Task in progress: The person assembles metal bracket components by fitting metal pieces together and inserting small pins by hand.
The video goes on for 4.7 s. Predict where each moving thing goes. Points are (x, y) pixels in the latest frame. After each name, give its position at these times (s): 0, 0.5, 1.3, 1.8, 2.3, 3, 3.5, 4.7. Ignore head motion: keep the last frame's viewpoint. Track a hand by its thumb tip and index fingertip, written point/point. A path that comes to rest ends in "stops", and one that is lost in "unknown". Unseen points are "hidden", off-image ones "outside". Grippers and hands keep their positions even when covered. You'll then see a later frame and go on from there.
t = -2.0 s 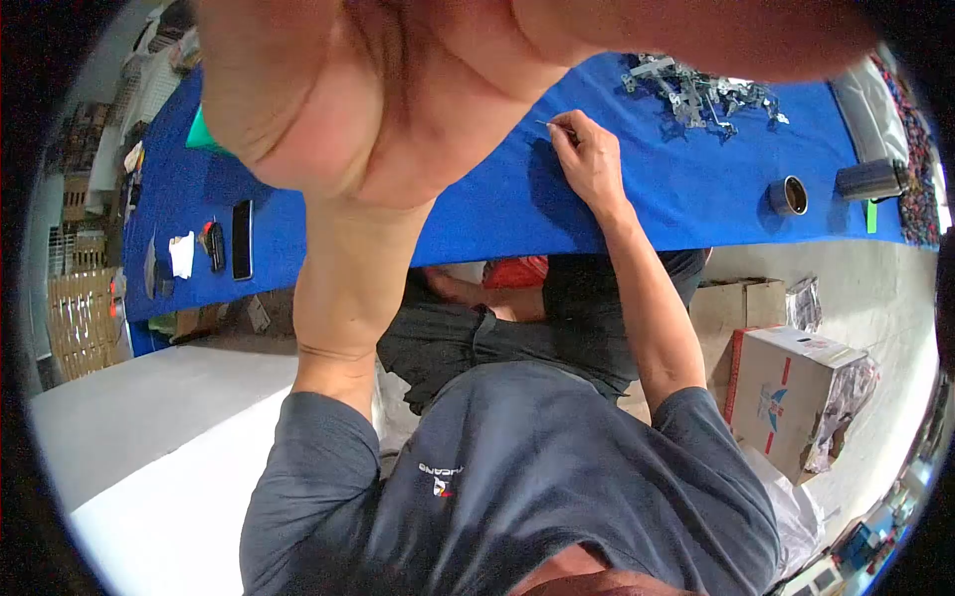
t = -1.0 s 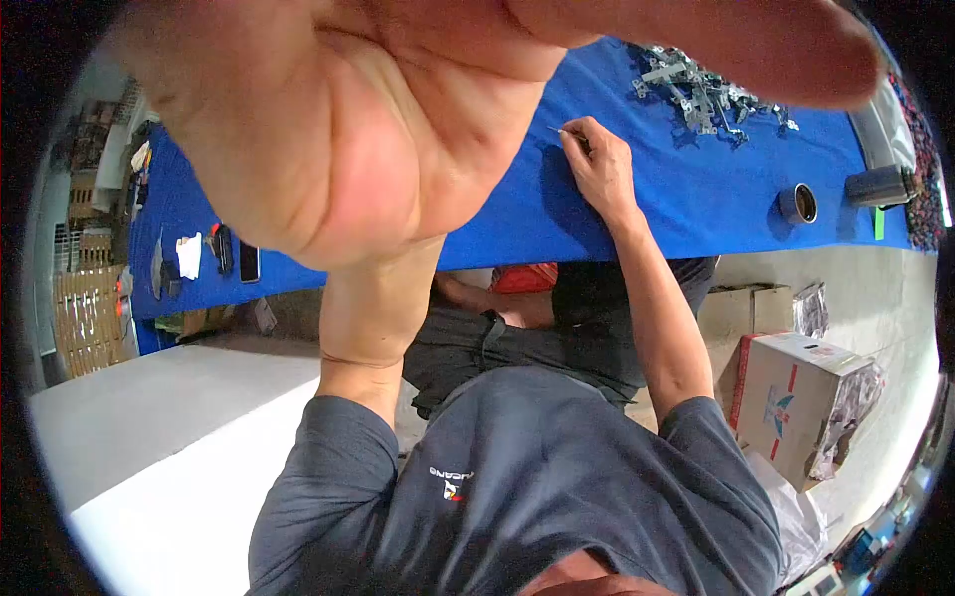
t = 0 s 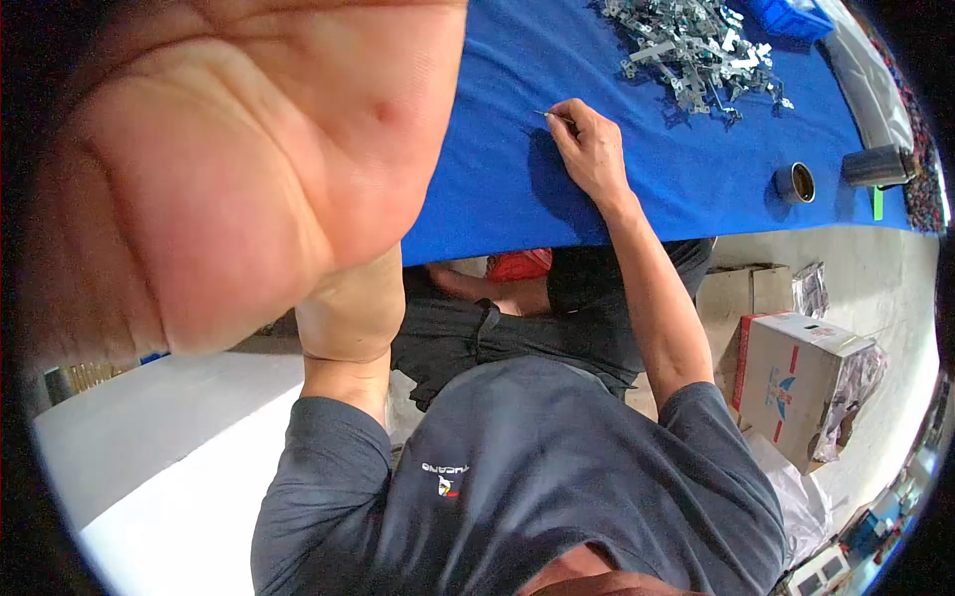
thin metal pin tool: (557, 116) hidden hidden hidden hidden (561, 87) (541, 29) (533, 39)
flat silver metal bracket: hidden hidden hidden hidden (660, 39) (482, 96) (501, 30) (515, 38)
left hand: (258, 54)/outside (167, 352)/outside (740, 206)/outside (669, 44)/(659, 16) (649, 46)/(655, 28) (479, 65)/(489, 65) (503, 28)/(507, 24) (513, 43)/(511, 31)
right hand: (551, 119)/(555, 116) (555, 115)/(559, 111) (554, 117)/(558, 113) (552, 118)/(554, 111) (554, 121)/(557, 114) (565, 87)/(560, 92) (546, 30)/(548, 33) (531, 40)/(538, 41)

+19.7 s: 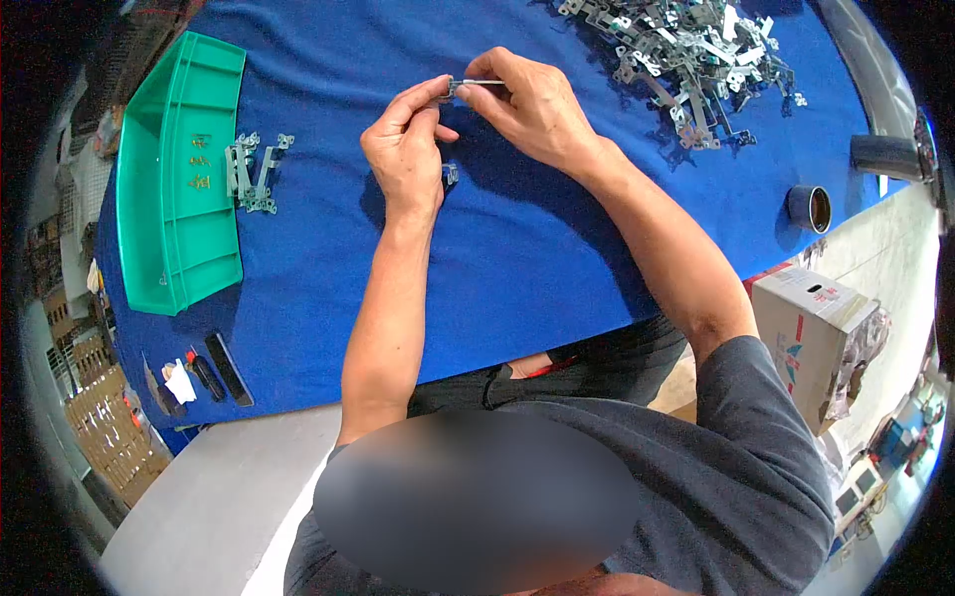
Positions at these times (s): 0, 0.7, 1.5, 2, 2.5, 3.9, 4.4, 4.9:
thin metal pin tool: (480, 82) (479, 83) (476, 81) (472, 65) (482, 75) (470, 84) (478, 84) (466, 82)
flat silver metal bracket: (449, 92) (448, 93) (450, 107) (436, 81) (423, 81) (448, 86) stops
left hand: (435, 105)/(440, 78) (433, 106)/(444, 79) (448, 102)/(416, 59) (383, 85)/(408, 53) (412, 83)/(419, 68) (447, 92)/(442, 74) stops
right hand: (463, 89)/(477, 79) (461, 89)/(481, 88) (463, 86)/(469, 74) (477, 73)/(484, 69) (476, 82)/(482, 74) (471, 90)/(479, 80) stops

